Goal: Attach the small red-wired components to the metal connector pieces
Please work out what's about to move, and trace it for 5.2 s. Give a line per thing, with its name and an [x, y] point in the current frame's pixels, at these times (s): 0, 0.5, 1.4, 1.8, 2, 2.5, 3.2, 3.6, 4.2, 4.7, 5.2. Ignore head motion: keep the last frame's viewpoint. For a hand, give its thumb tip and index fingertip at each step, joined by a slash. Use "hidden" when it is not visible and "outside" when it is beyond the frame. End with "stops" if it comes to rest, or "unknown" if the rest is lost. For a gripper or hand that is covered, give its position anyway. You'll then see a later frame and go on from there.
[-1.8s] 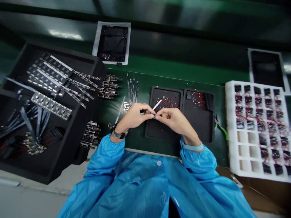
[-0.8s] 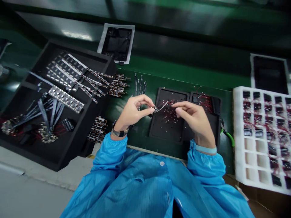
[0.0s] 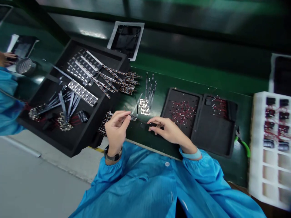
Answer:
metal connector board with ribbon cable: [135, 117] [128, 119] hidden hidden hidden hidden hidden hidden [133, 115] stops
metal connector board with ribbon cable: hidden hidden hidden [148, 108] [148, 103] [151, 86] [157, 83] [163, 87] [176, 100] [177, 103] [177, 103]
small black speaker with red wires: hidden hidden hidden hidden hidden [210, 99] [212, 100] [202, 110] [180, 107] [206, 109] [206, 109]
left hand: [131, 117]/[131, 113] [126, 121]/[125, 115] [145, 112]/[142, 109] [147, 111]/[143, 110] [145, 109]/[140, 108] [148, 89]/[146, 84] [155, 83]/[153, 81] [162, 87]/[158, 85] [175, 99]/[170, 96] [176, 104]/[173, 101] [176, 105]/[172, 103]
right hand: [149, 128]/[147, 125] [140, 126]/[143, 123] [232, 120]/[235, 117] [217, 107]/[217, 108] [208, 103]/[210, 106] [206, 104]/[211, 102] [232, 97]/[222, 103] [208, 102]/[203, 102] [177, 108]/[174, 111] stops

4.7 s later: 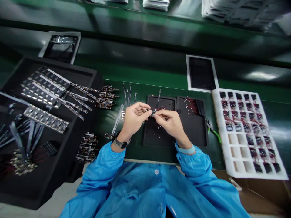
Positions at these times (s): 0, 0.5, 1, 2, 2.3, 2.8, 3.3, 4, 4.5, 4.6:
metal connector board with ribbon cable: [154, 110] [154, 110] [155, 114] [155, 114] [137, 102] [135, 104] [138, 106] [144, 109] [152, 112] [153, 112]
small black speaker with red wires: [178, 111] [178, 112] [179, 112] hidden hidden hidden hidden [143, 117] hidden hidden
tiny red-wired component: hidden hidden hidden hidden hidden [163, 116] [163, 109] [171, 108] [168, 112] [166, 112]
left hand: [153, 111]/[150, 109] [153, 112]/[150, 110] [155, 117]/[151, 113] [153, 115]/[149, 112] [135, 103]/[132, 99] [133, 102]/[132, 97] [136, 103]/[133, 97] [145, 110]/[143, 103] [151, 113]/[150, 105] [151, 114]/[150, 107]
right hand: [155, 116]/[153, 119] [154, 116]/[153, 118] [153, 120]/[155, 120] [156, 118]/[156, 117] [171, 108]/[170, 108] [161, 116]/[162, 118] [167, 111]/[165, 109] [175, 110]/[174, 107] [172, 111]/[171, 109] [168, 114]/[166, 112]

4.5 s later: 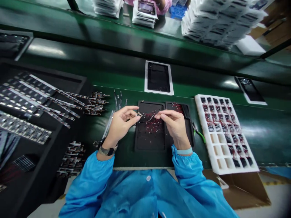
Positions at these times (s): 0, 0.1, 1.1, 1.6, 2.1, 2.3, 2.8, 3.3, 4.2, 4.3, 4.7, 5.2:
metal connector board with ribbon cable: [142, 116] [142, 116] [146, 123] [145, 123] [146, 123] [146, 124] [146, 128] [148, 110] [131, 71] stops
metal connector board with ribbon cable: hidden hidden hidden hidden hidden hidden hidden hidden hidden hidden [116, 118] [123, 114]
small black speaker with red wires: hidden hidden [162, 117] [163, 116] [163, 115] [164, 116] [164, 117] hidden hidden hidden [136, 74] [136, 74]
tiny red-wired component: [156, 116] [154, 116] [145, 128] [145, 128] [145, 127] [146, 129] [146, 132] [149, 110] hidden hidden hidden hidden
left hand: [141, 117]/[139, 110] [141, 118]/[139, 112] [143, 126]/[146, 127] [143, 126]/[147, 126] [144, 126]/[147, 127] [144, 127]/[147, 127] [145, 131]/[147, 131] [150, 111]/[153, 105] [129, 78]/[131, 77] [123, 91]/[126, 88] [115, 123]/[116, 117] [122, 120]/[121, 119]
right hand: [160, 115]/[159, 113] [156, 117]/[155, 116] [146, 129]/[146, 131] [146, 128]/[146, 131] [147, 128]/[147, 131] [147, 129]/[147, 132] [146, 134]/[147, 136] [174, 113]/[171, 110] [168, 116]/[167, 117] [172, 113]/[171, 112] [167, 114]/[168, 114] [152, 121]/[152, 121]

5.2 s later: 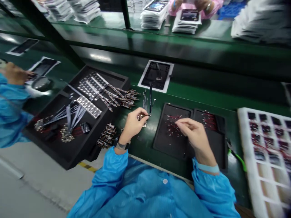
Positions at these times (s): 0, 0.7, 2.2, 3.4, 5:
metal connector board with ribbon cable: [150, 111] [171, 119] [171, 126] [162, 111] [164, 114]
left hand: [148, 117]/[147, 116] [169, 122]/[168, 120] [170, 128]/[169, 127] [161, 114]/[158, 110] [160, 114]/[160, 114]
right hand: [177, 124]/[176, 124] [172, 126]/[169, 128] [170, 130]/[170, 132] [175, 138]/[175, 136] [175, 124]/[176, 126]

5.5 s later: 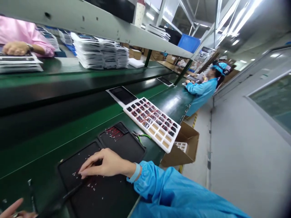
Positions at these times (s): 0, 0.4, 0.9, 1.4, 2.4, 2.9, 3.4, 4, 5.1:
metal connector board with ribbon cable: [49, 195] [57, 194] [66, 193] [78, 197] [79, 198] [78, 200] [77, 201] [50, 191] [99, 109]
tiny red-wired component: [80, 174] [71, 192] [68, 192] [78, 196] [78, 196] [76, 199] [76, 200] [48, 192] hidden
right hand: [79, 179]/[80, 175] [70, 201]/[75, 189] [67, 195]/[73, 193] [75, 201]/[82, 198] [76, 202]/[84, 197] [71, 205]/[82, 198] [70, 210]/[80, 201] [105, 136]/[105, 137] [118, 125]/[116, 126]

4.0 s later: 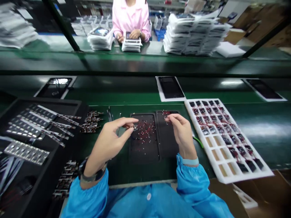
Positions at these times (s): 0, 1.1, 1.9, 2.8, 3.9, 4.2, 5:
metal connector board with ribbon cable: [135, 128] [168, 94] [137, 96] stops
metal connector board with ribbon cable: hidden hidden hidden [110, 141] [136, 126] stops
left hand: [133, 127]/[137, 124] [164, 93]/[165, 93] [102, 149]/[105, 148] [111, 144]/[110, 144] [133, 128]/[133, 125] [133, 128]/[132, 124] [133, 129]/[133, 128]
right hand: [169, 118]/[168, 118] [180, 115]/[177, 115] [176, 123]/[180, 122] [171, 121]/[170, 121] [139, 130]/[138, 134] stops

